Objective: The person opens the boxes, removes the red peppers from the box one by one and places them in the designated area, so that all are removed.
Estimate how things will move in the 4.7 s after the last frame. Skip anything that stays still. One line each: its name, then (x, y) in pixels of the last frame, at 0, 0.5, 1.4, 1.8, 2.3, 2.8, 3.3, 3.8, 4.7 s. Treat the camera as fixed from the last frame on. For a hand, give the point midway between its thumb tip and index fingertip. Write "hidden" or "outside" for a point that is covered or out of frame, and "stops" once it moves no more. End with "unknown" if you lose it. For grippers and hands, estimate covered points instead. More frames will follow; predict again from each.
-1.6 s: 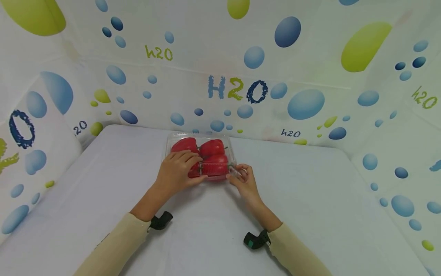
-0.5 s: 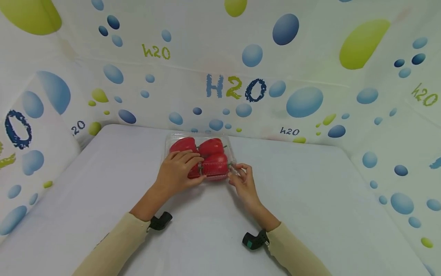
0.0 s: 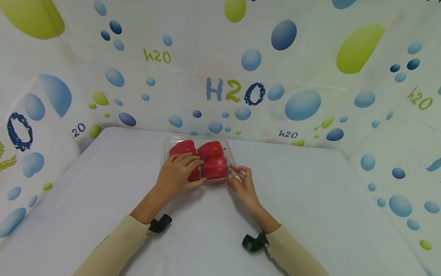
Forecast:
left hand: (197, 171) (197, 171) (197, 169) (196, 166) (192, 157) (185, 149) (182, 148) (180, 148) (177, 154)

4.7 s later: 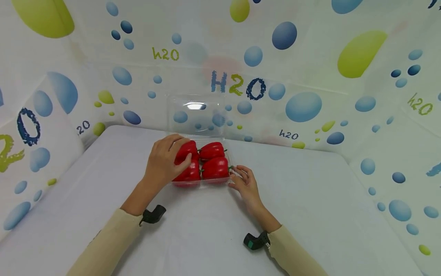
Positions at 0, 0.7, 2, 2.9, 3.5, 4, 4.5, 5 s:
left hand: (184, 148) (178, 150) (165, 165) (161, 166) (162, 170) stops
right hand: (229, 170) (229, 170) (231, 165) (226, 165) (224, 162) (220, 164) (214, 167) (212, 167)

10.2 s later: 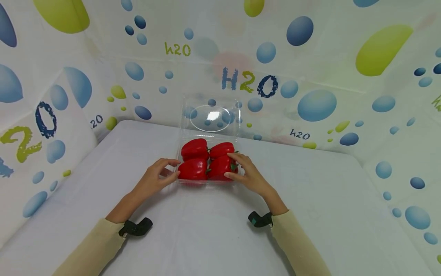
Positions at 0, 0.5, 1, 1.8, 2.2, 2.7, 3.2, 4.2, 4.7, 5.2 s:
red bell pepper: (222, 168) (223, 168) (223, 168) (226, 167) (227, 165) (228, 162) (230, 159) (238, 154) (244, 150) (246, 150)
right hand: (222, 165) (222, 163) (222, 163) (225, 161) (230, 158) (232, 155) (237, 153) (245, 150) (251, 146) (252, 146)

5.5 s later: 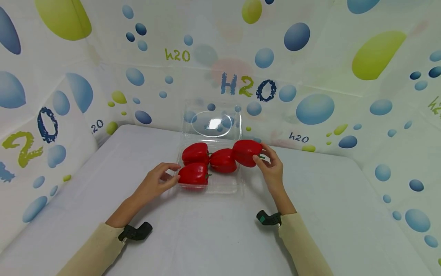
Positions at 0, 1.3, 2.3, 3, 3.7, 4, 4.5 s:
red bell pepper: (247, 153) (252, 153) (259, 154) (257, 157) (254, 158) stops
right hand: (253, 149) (258, 151) (264, 152) (261, 155) (259, 156) (257, 157) (256, 157)

